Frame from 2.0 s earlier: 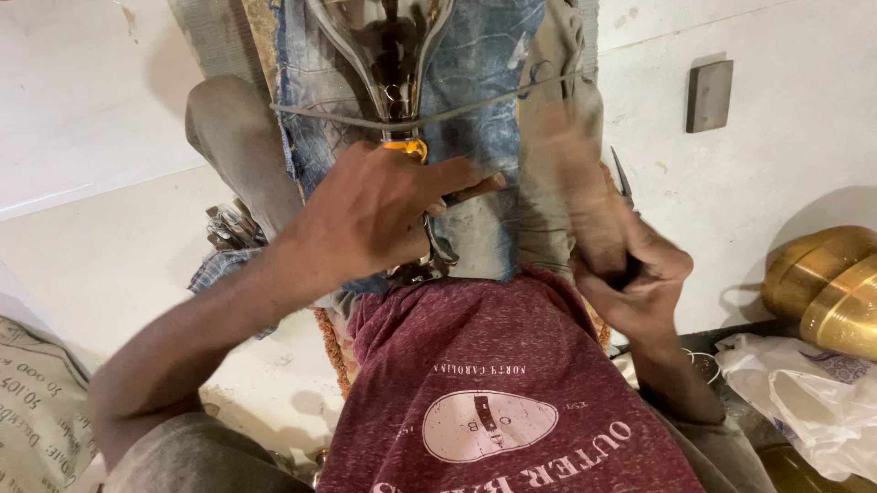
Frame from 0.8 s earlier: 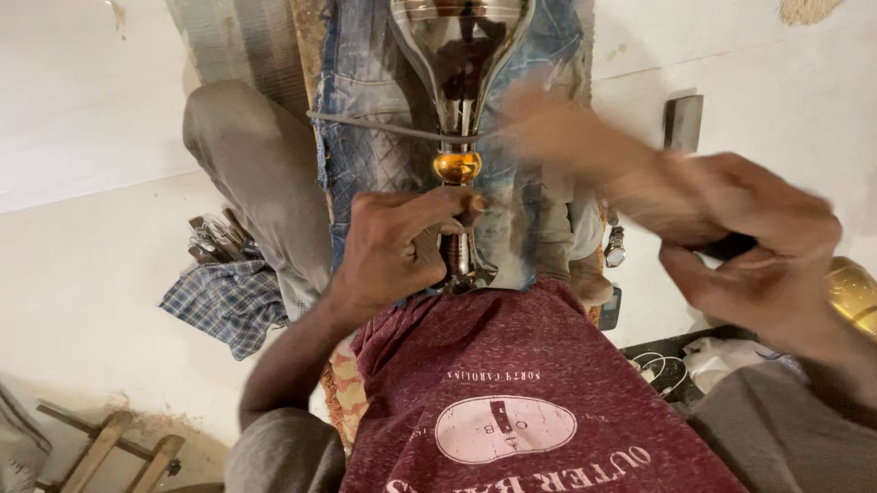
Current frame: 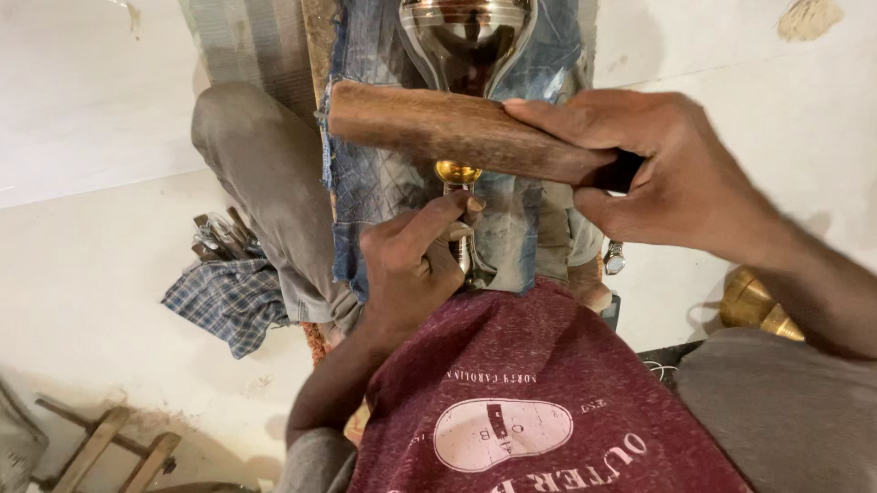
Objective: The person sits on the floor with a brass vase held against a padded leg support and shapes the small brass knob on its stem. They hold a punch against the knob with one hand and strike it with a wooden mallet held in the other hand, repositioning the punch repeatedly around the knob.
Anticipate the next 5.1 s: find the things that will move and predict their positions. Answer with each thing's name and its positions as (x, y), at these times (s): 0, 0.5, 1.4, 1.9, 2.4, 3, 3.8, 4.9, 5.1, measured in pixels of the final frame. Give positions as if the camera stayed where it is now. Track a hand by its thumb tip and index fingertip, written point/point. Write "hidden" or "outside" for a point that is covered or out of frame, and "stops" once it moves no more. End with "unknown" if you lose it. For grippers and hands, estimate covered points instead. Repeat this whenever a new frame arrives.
wooden mallet stick: (500, 140) (623, 192) (632, 261) (548, 169) (697, 156) (491, 312) (554, 260) (593, 126) (537, 129)
small metal punch: (463, 215) (481, 221) (491, 244) (463, 222) (482, 230) (424, 210) (447, 177) (445, 199) (445, 196)
dark shiny vase with brass knob: (465, 75) (465, 75) (465, 75) (465, 75) (465, 75) (476, 99) (465, 95) stops
left hand: (436, 219)/(465, 191) (429, 259)/(470, 208) (449, 236)/(498, 232) (439, 232)/(459, 195) (432, 255)/(476, 219) (441, 226)/(424, 197) (460, 197)/(457, 164) (432, 204)/(438, 198) (433, 196)/(440, 191)
right hand: (580, 193)/(520, 114) (623, 257)/(668, 178) (636, 292)/(675, 256) (619, 230)/(602, 160) (669, 230)/(740, 157) (494, 291)/(517, 262) (542, 264)/(554, 235) (654, 142)/(526, 118) (611, 167)/(534, 110)

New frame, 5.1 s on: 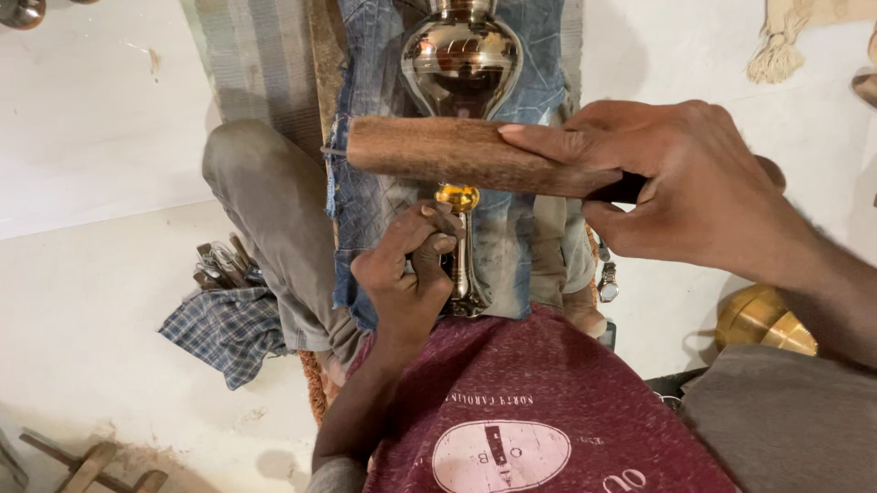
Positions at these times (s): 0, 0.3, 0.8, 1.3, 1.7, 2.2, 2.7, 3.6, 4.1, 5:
wooden mallet stick: (528, 162) (534, 144) (555, 209) (563, 255) (582, 237) (568, 188) (523, 180) (583, 255) (570, 307) (538, 201)
small metal punch: (443, 225) (447, 228) (458, 239) (469, 249) (452, 253) (447, 251) (442, 248) (476, 256) (493, 289) (447, 267)
left hand: (431, 224)/(438, 220) (418, 238)/(438, 204) (430, 275)/(451, 231) (445, 275)/(479, 241) (425, 270)/(459, 239) (418, 264)/(434, 246) (411, 254)/(425, 230) (439, 301)/(475, 243) (443, 276)/(507, 279) (414, 291)/(430, 244)
right hand: (598, 197)/(525, 145) (603, 202)/(558, 141) (618, 237)/(601, 177) (596, 298)/(614, 250) (624, 279)/(632, 217) (616, 208)/(518, 154) (585, 219)/(542, 157) (597, 302)/(603, 249) (572, 335)/(600, 302) (607, 245)/(585, 189)

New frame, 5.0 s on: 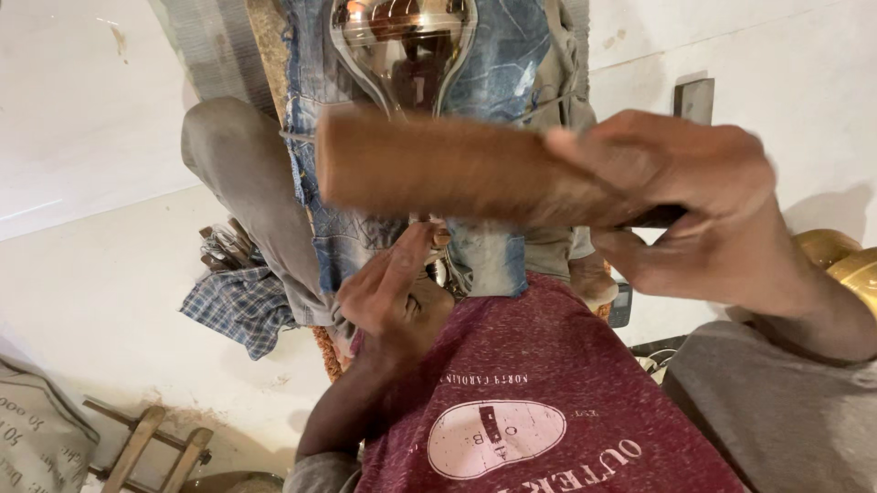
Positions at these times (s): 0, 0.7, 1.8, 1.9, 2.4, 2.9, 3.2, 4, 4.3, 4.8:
wooden mallet stick: (521, 175) (536, 161) (489, 111) (551, 161) (590, 167) (608, 173) (563, 111) (576, 137) (563, 115) (527, 105)
small metal punch: (437, 244) (412, 214) (461, 209) (463, 209) (472, 207) (471, 220) (472, 202) (468, 209) (478, 202) (476, 204)
left hand: (406, 270)/(416, 222) (427, 225)/(417, 198) (449, 225)/(453, 204) (454, 232)/(464, 200) (472, 240)/(470, 198) (456, 227)/(477, 198) (447, 232)/(465, 189) (453, 207)/(466, 195) (450, 225)/(467, 189) (453, 213)/(467, 195)
right hand: (603, 218)/(567, 163) (527, 221)/(557, 149) (606, 166)/(495, 80) (633, 189)/(519, 146) (656, 239)/(617, 157) (696, 193)/(622, 159) (645, 169)/(571, 67) (663, 162)/(540, 118) (670, 172)/(555, 76) (622, 144)/(503, 54)

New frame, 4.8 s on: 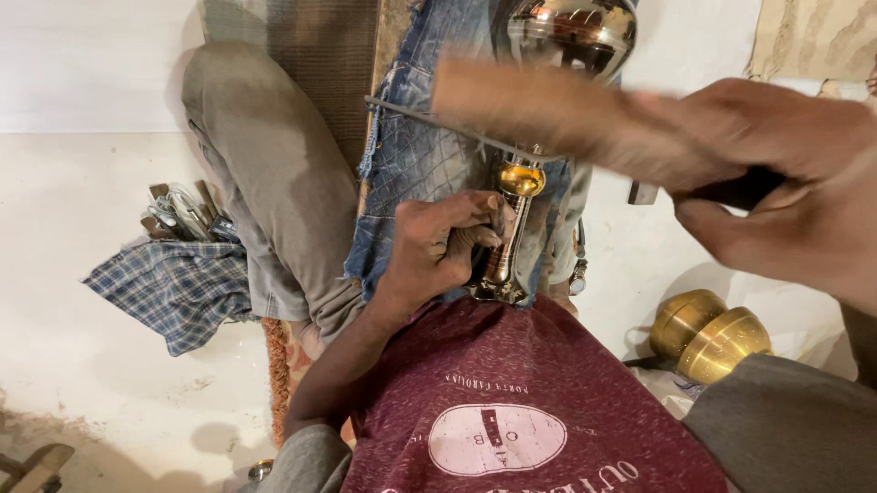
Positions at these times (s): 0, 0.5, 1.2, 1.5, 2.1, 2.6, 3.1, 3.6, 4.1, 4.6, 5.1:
wooden mallet stick: (617, 134) (652, 188) (463, 342) (595, 216) (615, 170) (619, 126) (617, 230) (582, 287) (608, 173) (615, 95) (626, 121)
small metal punch: (496, 216) (436, 191) (433, 183) (462, 194) (458, 204) (471, 192) (497, 203) (512, 234) (454, 181) (461, 176) (469, 191)
dark shiny vase with brass knob: (559, 58) (559, 58) (547, 115) (564, 110) stops
left hand: (469, 221)/(492, 205) (453, 208)/(446, 171) (449, 195)/(442, 166) (456, 197)/(462, 175) (434, 201)/(456, 164) (444, 219)/(475, 177) (451, 236)/(500, 193) (502, 217)/(527, 240) (462, 191)/(465, 163) (451, 190)/(474, 166) (457, 195)/(470, 194)
right hand: (676, 185)/(630, 86) (582, 221)/(598, 214) (477, 300)/(476, 283) (557, 255)/(565, 231) (674, 199)/(619, 145) (665, 199)/(668, 128) (618, 291)/(653, 236) (562, 315)/(611, 282) (577, 232)/(623, 169) (678, 143)/(618, 104) (672, 166)/(561, 95)

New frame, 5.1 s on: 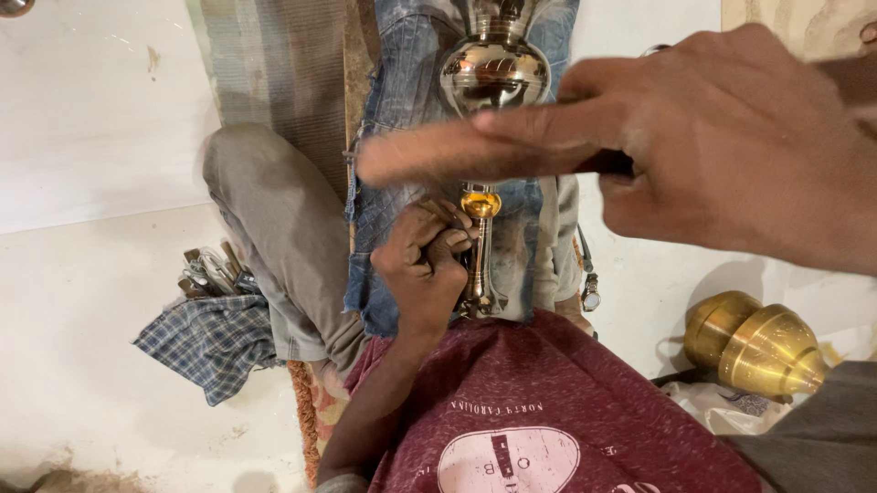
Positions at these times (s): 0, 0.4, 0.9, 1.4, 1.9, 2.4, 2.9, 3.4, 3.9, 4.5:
wooden mallet stick: (575, 140) (551, 130) (541, 170) (532, 170) (579, 229) (563, 281) (655, 277) (533, 158) (537, 141) (596, 183)
small metal punch: (455, 220) (451, 223) (450, 230) (444, 237) (461, 237) (488, 253) (426, 226) (445, 215) (445, 226) (438, 248)
left hand: (446, 226)/(455, 224) (443, 235)/(450, 222) (435, 248)/(450, 226) (427, 261)/(434, 226) (452, 281)/(467, 222) (456, 257)/(497, 249) (442, 233)/(435, 211) (433, 227)/(452, 213) (438, 237)/(442, 227) (433, 261)/(434, 223)
right hand: (627, 172)/(513, 126) (639, 171)/(530, 125) (609, 210)/(529, 144) (603, 210)/(555, 136) (620, 264)/(620, 220) (568, 316)/(586, 276) (567, 297)/(596, 283) (573, 196)/(531, 139) (636, 189)/(511, 141) (649, 213)/(523, 161)

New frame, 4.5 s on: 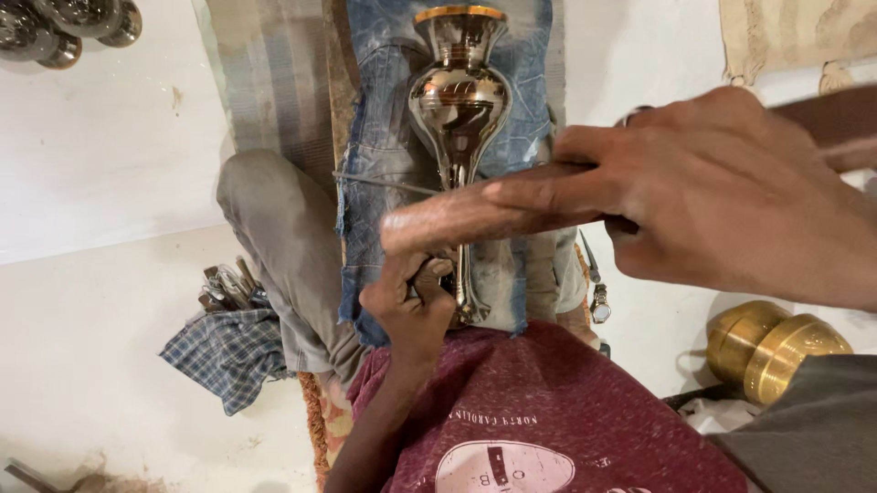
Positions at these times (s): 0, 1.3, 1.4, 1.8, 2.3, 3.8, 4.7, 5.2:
wooden mallet stick: (575, 192) (562, 237) (577, 222) (561, 271) (543, 225) (562, 193) (559, 231) (573, 251)
small metal punch: (432, 260) (451, 258) (478, 241) (492, 257) (422, 236) (427, 284) (460, 253) (414, 244)
left hand: (428, 273)/(427, 236) (446, 287)/(462, 240) (452, 284)/(477, 231) (449, 265)/(510, 251) (438, 247)/(433, 225) (424, 285)/(435, 263) (445, 300)/(460, 242) (409, 255)/(428, 233)
right hand: (631, 219)/(504, 173) (603, 274)/(588, 213) (590, 280)/(579, 226) (571, 311)/(589, 260) (543, 281)/(562, 216) (586, 221)/(456, 206) (596, 263)/(595, 204) (564, 307)/(585, 247)

